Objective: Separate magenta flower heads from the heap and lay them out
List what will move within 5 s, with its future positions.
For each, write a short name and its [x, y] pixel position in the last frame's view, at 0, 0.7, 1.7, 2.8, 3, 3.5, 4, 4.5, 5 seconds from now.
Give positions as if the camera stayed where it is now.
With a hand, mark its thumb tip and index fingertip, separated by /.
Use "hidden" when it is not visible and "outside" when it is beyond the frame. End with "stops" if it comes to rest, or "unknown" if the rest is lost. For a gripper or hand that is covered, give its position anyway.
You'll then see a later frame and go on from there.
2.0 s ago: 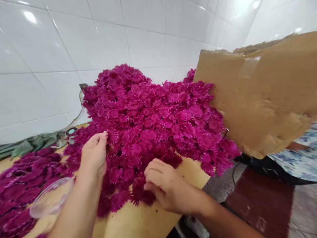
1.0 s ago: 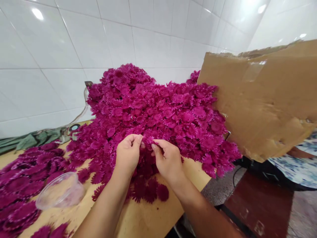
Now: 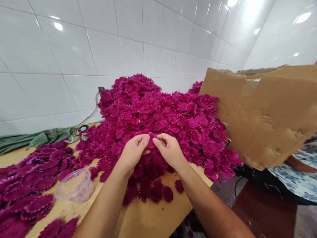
magenta flower head: [151, 140] [154, 140] [163, 141] [172, 141] [171, 141] hidden hidden hidden hidden
stack of magenta flower heads: hidden hidden hidden hidden hidden [40, 205] [47, 209] [31, 189] outside
left hand: [153, 135]/[151, 140] [154, 134]/[147, 147] [141, 136]/[143, 136] [140, 134]/[148, 129] [92, 140]/[105, 135] [36, 203]/[45, 199] [46, 206]/[48, 205] [28, 186]/[31, 188] outside
right hand: [153, 139]/[151, 142] [156, 138]/[157, 141] [161, 140]/[165, 140] [169, 141]/[173, 134] [170, 141]/[173, 136] [168, 138]/[169, 135] [167, 147]/[167, 144] [167, 155]/[166, 152] [103, 229]/[94, 227]

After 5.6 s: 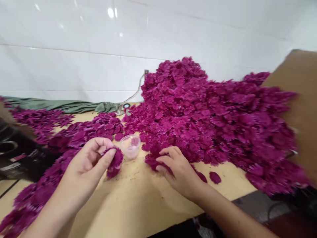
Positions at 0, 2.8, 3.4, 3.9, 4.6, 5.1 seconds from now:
stack of magenta flower heads: [114, 157] hidden hidden [215, 145] [202, 143] [200, 140]
left hand: [118, 149]/[115, 147] [215, 116]/[205, 110] [221, 123]/[205, 116] [216, 137]/[215, 137] [196, 144]/[196, 147] [199, 144]/[200, 137]
right hand: [160, 166]/[156, 164] [239, 130]/[208, 116] [239, 131]/[212, 119] [222, 134]/[215, 138] [202, 137]/[200, 149] [202, 139]/[200, 143]

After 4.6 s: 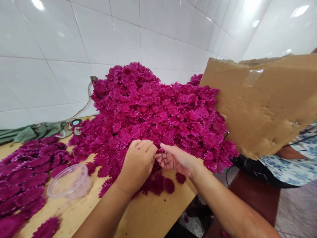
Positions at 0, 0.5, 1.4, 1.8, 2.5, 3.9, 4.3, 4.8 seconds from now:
stack of magenta flower heads: [159, 150] [157, 147] [155, 147] [152, 147] [153, 151] [160, 152] [166, 158] [162, 154]
left hand: [154, 153]/[156, 155] [156, 152]/[158, 143] [157, 148]/[159, 143] [151, 148]/[154, 145] [135, 140]/[137, 130] [162, 153]/[164, 148] [139, 138]/[138, 134] [164, 153]/[166, 150]
right hand: [158, 143]/[158, 157] [156, 147]/[158, 150] [157, 138]/[161, 148] [152, 143]/[154, 149] [151, 150]/[154, 153] [164, 141]/[162, 152] [162, 155]/[163, 157] [166, 149]/[163, 157]

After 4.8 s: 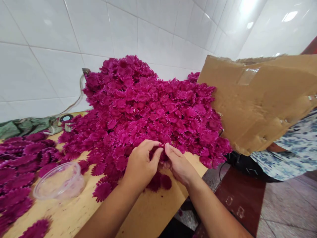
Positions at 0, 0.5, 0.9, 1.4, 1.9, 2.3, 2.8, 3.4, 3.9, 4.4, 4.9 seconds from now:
stack of magenta flower heads: [160, 151] [166, 152] [160, 152] [164, 153] [158, 160] [162, 156] [158, 160] [161, 154] [160, 162] [160, 153] [159, 162]
magenta flower head: hidden hidden hidden [138, 138] [149, 139] hidden hidden hidden hidden hidden hidden
magenta flower head: hidden hidden hidden hidden hidden [140, 139] [155, 142] hidden hidden hidden hidden
left hand: [162, 150]/[163, 147] [140, 137]/[143, 131] [162, 149]/[163, 149] [141, 136]/[142, 129] [144, 137]/[145, 141] [142, 138]/[145, 133] [154, 144]/[154, 147] [165, 153]/[165, 149] [135, 132]/[135, 134] [164, 151]/[165, 145] [141, 133]/[139, 133]
right hand: [165, 145]/[161, 154] [165, 145]/[168, 154] [164, 145]/[159, 155] [162, 147]/[164, 157] [154, 159]/[155, 163] [160, 151]/[164, 158] [155, 158]/[153, 156] [165, 144]/[164, 157] [156, 159]/[157, 159] [164, 142]/[162, 156] [157, 161]/[155, 160]

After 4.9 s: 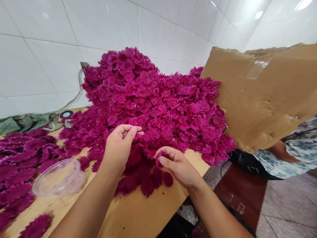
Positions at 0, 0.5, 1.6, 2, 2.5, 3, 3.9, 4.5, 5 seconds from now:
stack of magenta flower heads: [161, 159] [164, 152] [161, 149] [157, 161] [164, 148] [155, 162] [160, 160] [160, 149] [159, 153]
magenta flower head: hidden hidden hidden [147, 138] [155, 144] hidden hidden hidden hidden
left hand: [142, 130]/[140, 130] [169, 151]/[169, 144] [166, 148]/[167, 146] [142, 133]/[142, 136] [158, 141]/[159, 136] [135, 128]/[135, 130] [133, 131]/[135, 126] [163, 146]/[166, 143] [133, 130]/[133, 124]

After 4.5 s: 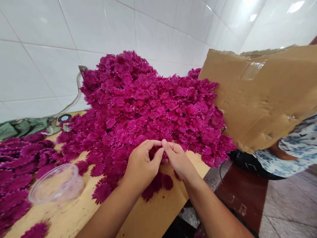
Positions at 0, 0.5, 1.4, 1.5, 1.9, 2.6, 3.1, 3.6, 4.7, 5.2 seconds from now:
magenta flower head: hidden hidden hidden hidden hidden [137, 134] [157, 152] hidden hidden hidden
left hand: [162, 149]/[165, 146] [131, 133]/[131, 127] [155, 149]/[162, 138] [156, 149]/[162, 140] [155, 147]/[159, 147] [128, 132]/[131, 126] [160, 149]/[160, 147] [158, 147]/[152, 154] [155, 144]/[148, 154] [154, 144]/[153, 147]
right hand: [162, 140]/[162, 154] [154, 161]/[153, 160] [158, 145]/[161, 152] [158, 144]/[161, 152] [163, 141]/[160, 154] [162, 155]/[162, 161] [161, 156]/[166, 163] [167, 151]/[166, 146] [183, 125]/[183, 128] [160, 141]/[159, 139]

